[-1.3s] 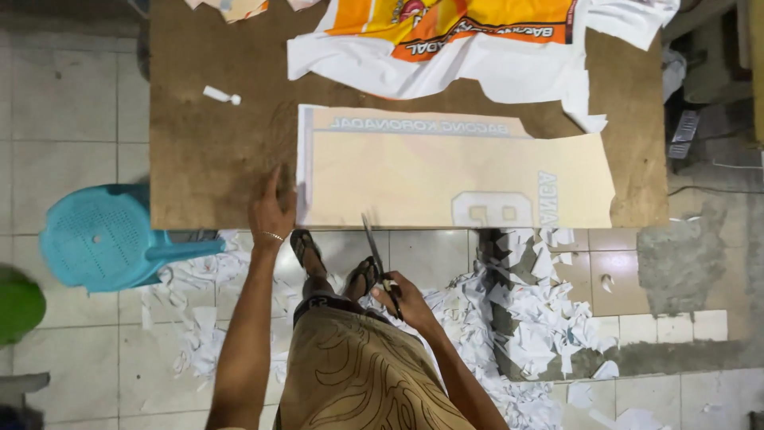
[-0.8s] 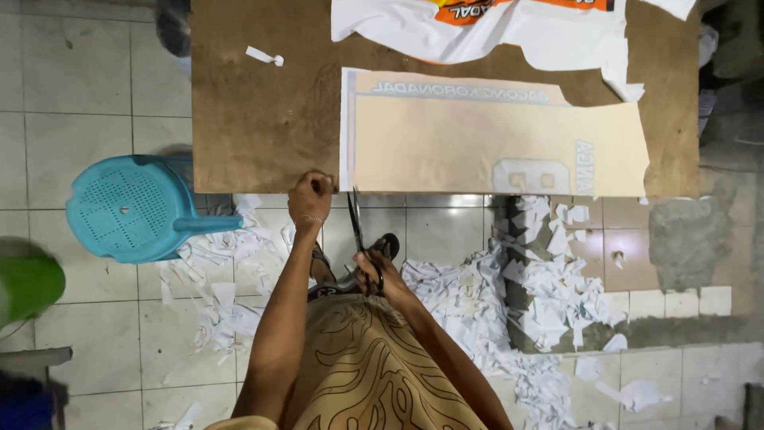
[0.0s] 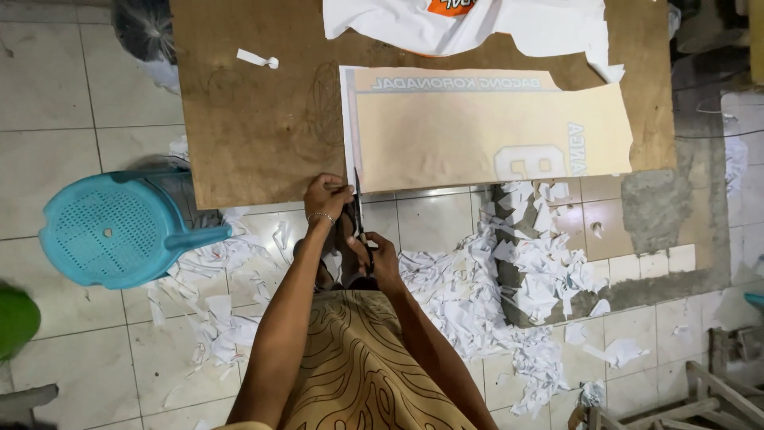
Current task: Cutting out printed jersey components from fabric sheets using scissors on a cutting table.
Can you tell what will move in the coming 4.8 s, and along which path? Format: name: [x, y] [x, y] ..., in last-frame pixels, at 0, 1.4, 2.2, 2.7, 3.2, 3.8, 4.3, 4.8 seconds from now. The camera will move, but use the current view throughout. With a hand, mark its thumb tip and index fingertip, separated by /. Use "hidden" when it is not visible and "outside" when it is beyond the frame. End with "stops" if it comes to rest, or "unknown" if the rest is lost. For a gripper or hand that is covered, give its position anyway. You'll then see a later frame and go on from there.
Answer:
black scissors: [361, 221] [353, 135] [327, 110] [391, 144] [590, 172] [581, 168] [583, 164] [562, 160]
beige jersey panel with printed number: [487, 129] [487, 129] [487, 129] [482, 130] [493, 131] [532, 126] outside outside
long white fabric strip: [347, 131] [347, 141] [352, 223] hidden hidden hidden hidden hidden
left hand: [352, 188]/[342, 181] [351, 192]/[339, 188] [333, 274]/[320, 251] [359, 193]/[346, 192] [443, 110]/[431, 109] [487, 117]/[472, 106] outside outside
right hand: [347, 235]/[354, 241] [346, 130]/[349, 160] [317, 126]/[330, 134] [384, 172]/[386, 165] [575, 183]/[571, 191] [565, 174]/[563, 183] [566, 163]/[560, 174] [546, 169]/[543, 175]

